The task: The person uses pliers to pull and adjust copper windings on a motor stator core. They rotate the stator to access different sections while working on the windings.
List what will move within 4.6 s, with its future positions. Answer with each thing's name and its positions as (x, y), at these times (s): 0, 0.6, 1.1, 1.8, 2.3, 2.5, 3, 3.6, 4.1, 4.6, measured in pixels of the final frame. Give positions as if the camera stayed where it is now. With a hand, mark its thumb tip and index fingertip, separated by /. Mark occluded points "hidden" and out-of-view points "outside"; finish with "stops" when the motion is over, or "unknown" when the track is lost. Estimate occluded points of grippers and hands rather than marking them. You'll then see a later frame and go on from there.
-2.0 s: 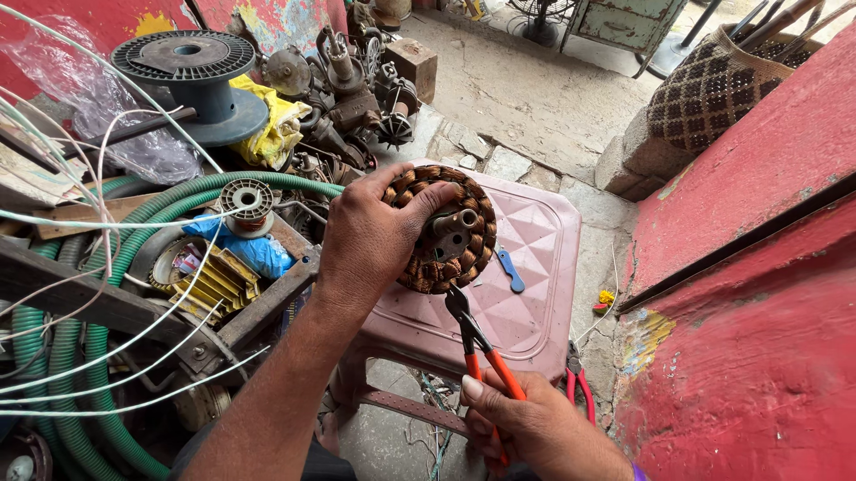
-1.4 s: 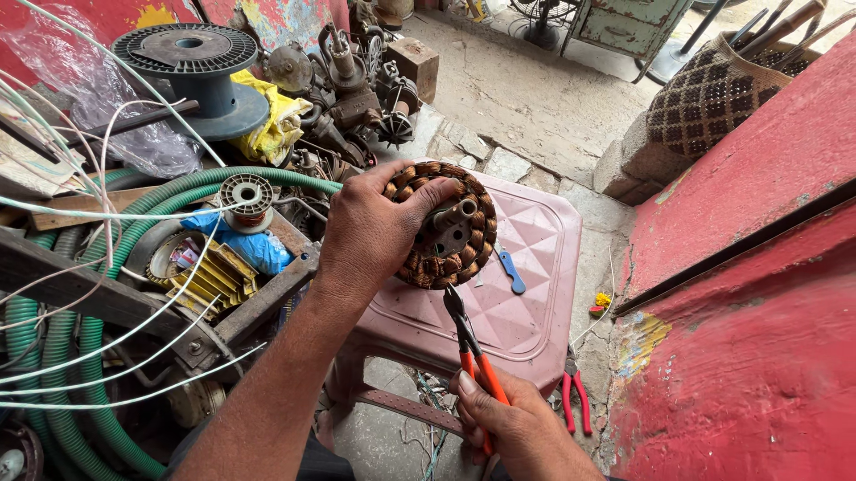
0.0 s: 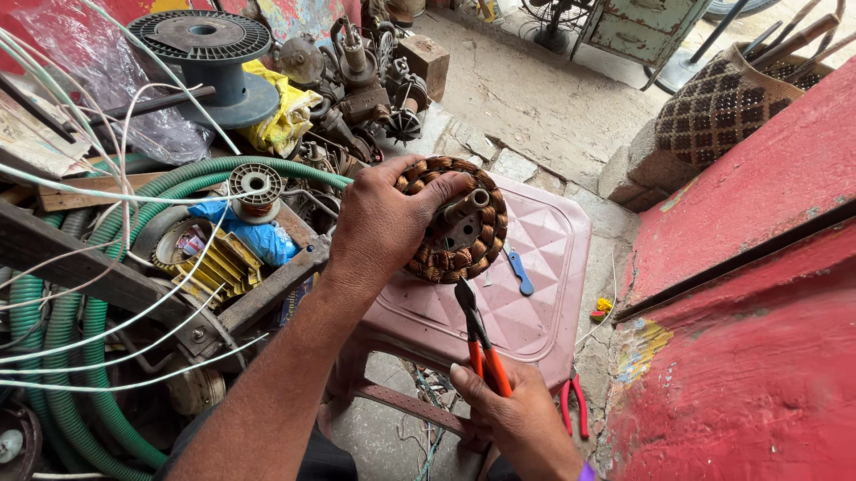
right hand: (459, 370)/(474, 392) (469, 377)/(452, 389) (477, 376)/(456, 382) (468, 383)/(479, 403) (459, 380)/(461, 387) (475, 375)/(475, 393) (460, 372)/(456, 379) (458, 374)/(447, 378) (460, 372)/(462, 392) (457, 372)/(462, 370)

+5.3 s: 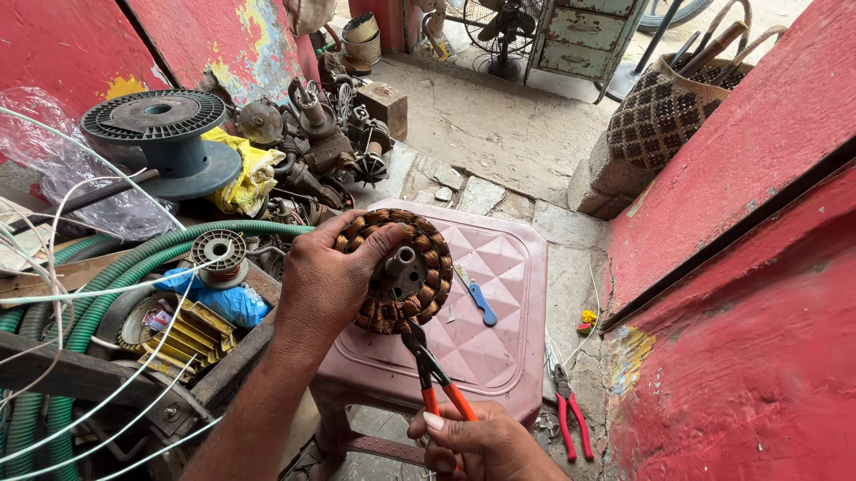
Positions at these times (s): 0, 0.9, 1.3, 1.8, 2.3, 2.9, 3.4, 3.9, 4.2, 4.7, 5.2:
copper-wound motor stator: (393, 271) (392, 272) (391, 270) (391, 271) (387, 271) (400, 276) (414, 291) (420, 298) (410, 297) (418, 302) (421, 302)
orange-handled cutting pliers: (437, 387) (437, 393) (438, 393) (432, 391) (427, 389) (485, 389) (486, 404) (489, 407) (470, 410) (487, 407) (474, 408)
left hand: (400, 231)/(380, 223) (401, 235)/(385, 221) (401, 234)/(386, 220) (401, 233)/(379, 221) (398, 233)/(377, 222) (416, 244)/(400, 218) (446, 272)/(432, 235) (457, 287)/(436, 235) (444, 280)/(433, 239) (453, 296)/(439, 239) (457, 302)/(445, 240)
right hand: (432, 427)/(423, 429) (432, 445)/(420, 429) (433, 443)/(419, 428) (419, 422)/(418, 432) (420, 411)/(422, 408) (480, 427)/(463, 419) (487, 436)/(467, 438) (485, 425)/(472, 444) (454, 434)/(468, 452) (484, 418)/(470, 442) (477, 434)/(455, 448)

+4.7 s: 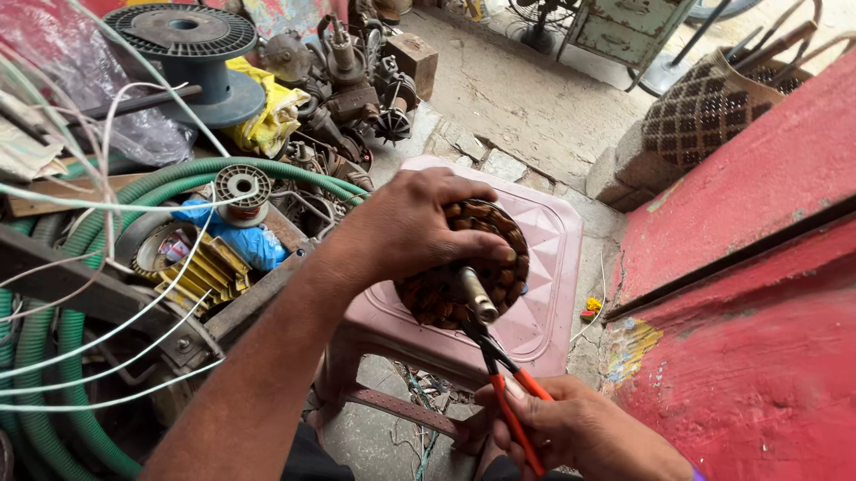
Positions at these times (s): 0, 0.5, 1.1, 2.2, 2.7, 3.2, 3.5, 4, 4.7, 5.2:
orange-handled cutting pliers: (508, 375) (497, 374) (510, 372) (512, 376) (507, 371) (498, 369) (501, 359) (499, 376) (496, 376) (495, 362)
right hand: (506, 385)/(485, 407) (499, 399)/(473, 410) (493, 412)/(474, 401) (508, 400)/(491, 396) (502, 380)/(485, 404) (490, 389)/(482, 407) (499, 387)/(500, 365) (492, 400)/(473, 397) (488, 390)/(466, 398) (488, 393)/(493, 364)

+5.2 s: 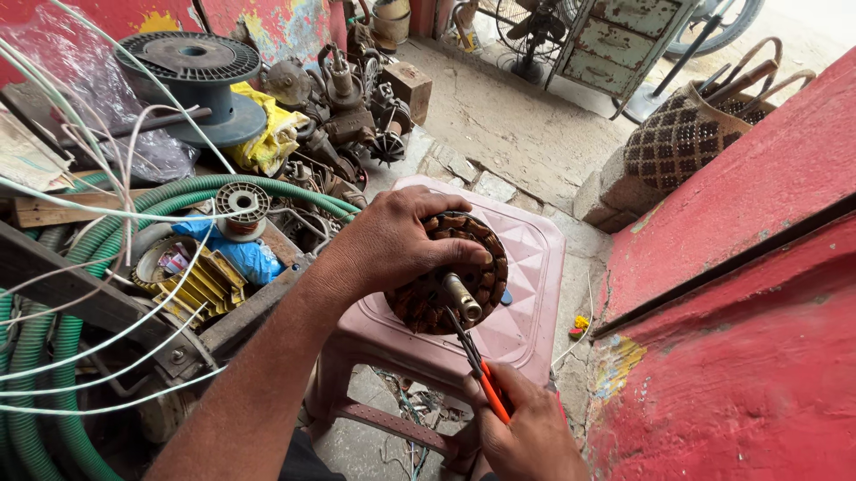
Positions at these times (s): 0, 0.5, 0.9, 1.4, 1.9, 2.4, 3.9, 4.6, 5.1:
copper-wound motor stator: (447, 273) (433, 242) (435, 244) (446, 242) (424, 252) (441, 243) (447, 258) (439, 259) (432, 253)
orange-handled cutting pliers: (481, 370) (488, 387) (478, 376) (517, 363) (505, 380) (489, 375) (488, 382) (455, 383) (472, 381)
left hand: (481, 266)/(467, 217) (461, 213)/(440, 193) (461, 213)/(448, 195) (472, 219)/(446, 187) (457, 224)/(438, 198) (465, 217)/(440, 190) (483, 240)/(462, 203) (472, 233)/(451, 198) (461, 229)/(440, 196)
right hand: (475, 401)/(480, 372) (495, 428)/(470, 382) (483, 414)/(466, 375) (478, 362)/(481, 334) (518, 436)/(499, 387) (504, 428)/(470, 394) (475, 408)/(476, 427) (421, 405)/(430, 417) (468, 404)/(451, 418)

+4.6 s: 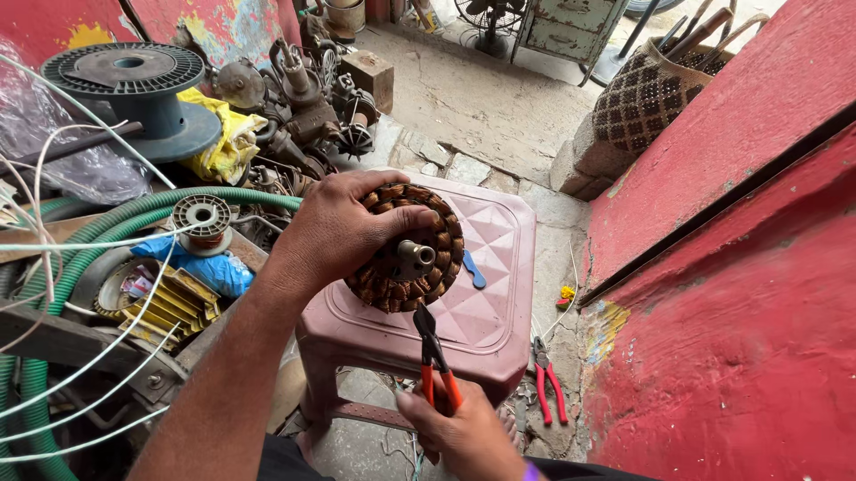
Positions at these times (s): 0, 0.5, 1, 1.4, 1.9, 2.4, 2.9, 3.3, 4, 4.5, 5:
orange-handled cutting pliers: (437, 370) (453, 366) (452, 363) (454, 363) (435, 373) (460, 366) (460, 360) (451, 361) (455, 354) (450, 355) (485, 362)
right hand: (404, 396)/(415, 406) (450, 390)/(436, 405) (449, 388)/(437, 402) (450, 378)/(443, 408) (396, 395)/(416, 416) (451, 402)/(453, 420) (455, 398)/(457, 414) (451, 401)/(446, 411) (438, 369)/(453, 406) (465, 389)/(462, 367) (477, 395)/(494, 417)

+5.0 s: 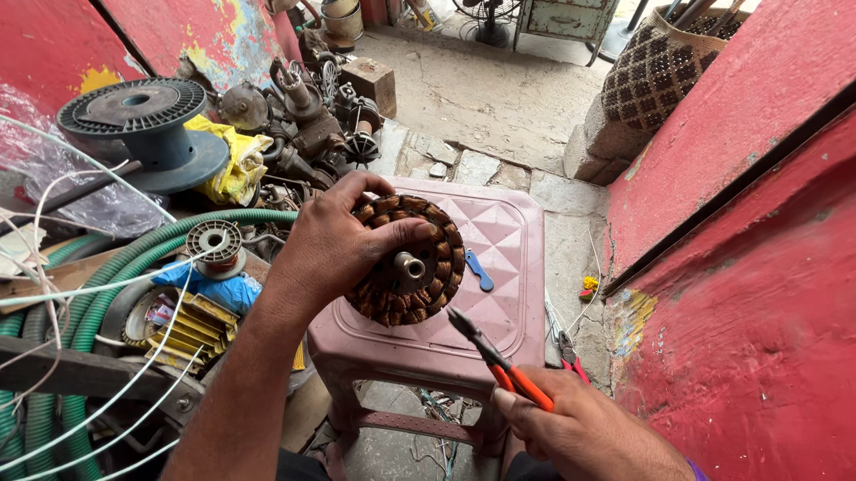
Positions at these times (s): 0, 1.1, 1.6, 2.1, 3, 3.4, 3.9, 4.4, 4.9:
copper-wound motor stator: (403, 261) (438, 260) (435, 260) (435, 260) (436, 267) (434, 256) stops
orange-handled cutting pliers: (503, 369) (531, 366) (527, 356) (525, 359) (527, 361) (527, 336) (512, 354) (522, 351) (507, 346)
left hand: (424, 236)/(389, 195) (481, 235)/(463, 204) (482, 243)/(459, 201) (473, 238)/(462, 204) (478, 245)/(462, 201) (474, 237)/(461, 198) (468, 244)/(460, 204) (474, 247)/(460, 203) (467, 240)/(456, 201)
right hand: (497, 405)/(518, 425) (506, 390)/(536, 420) (524, 375)/(517, 409) (497, 398)/(537, 406) (504, 393)/(541, 404) (524, 347)/(533, 393) (493, 378)/(527, 405) (515, 376)/(543, 402) (501, 370)/(509, 391)

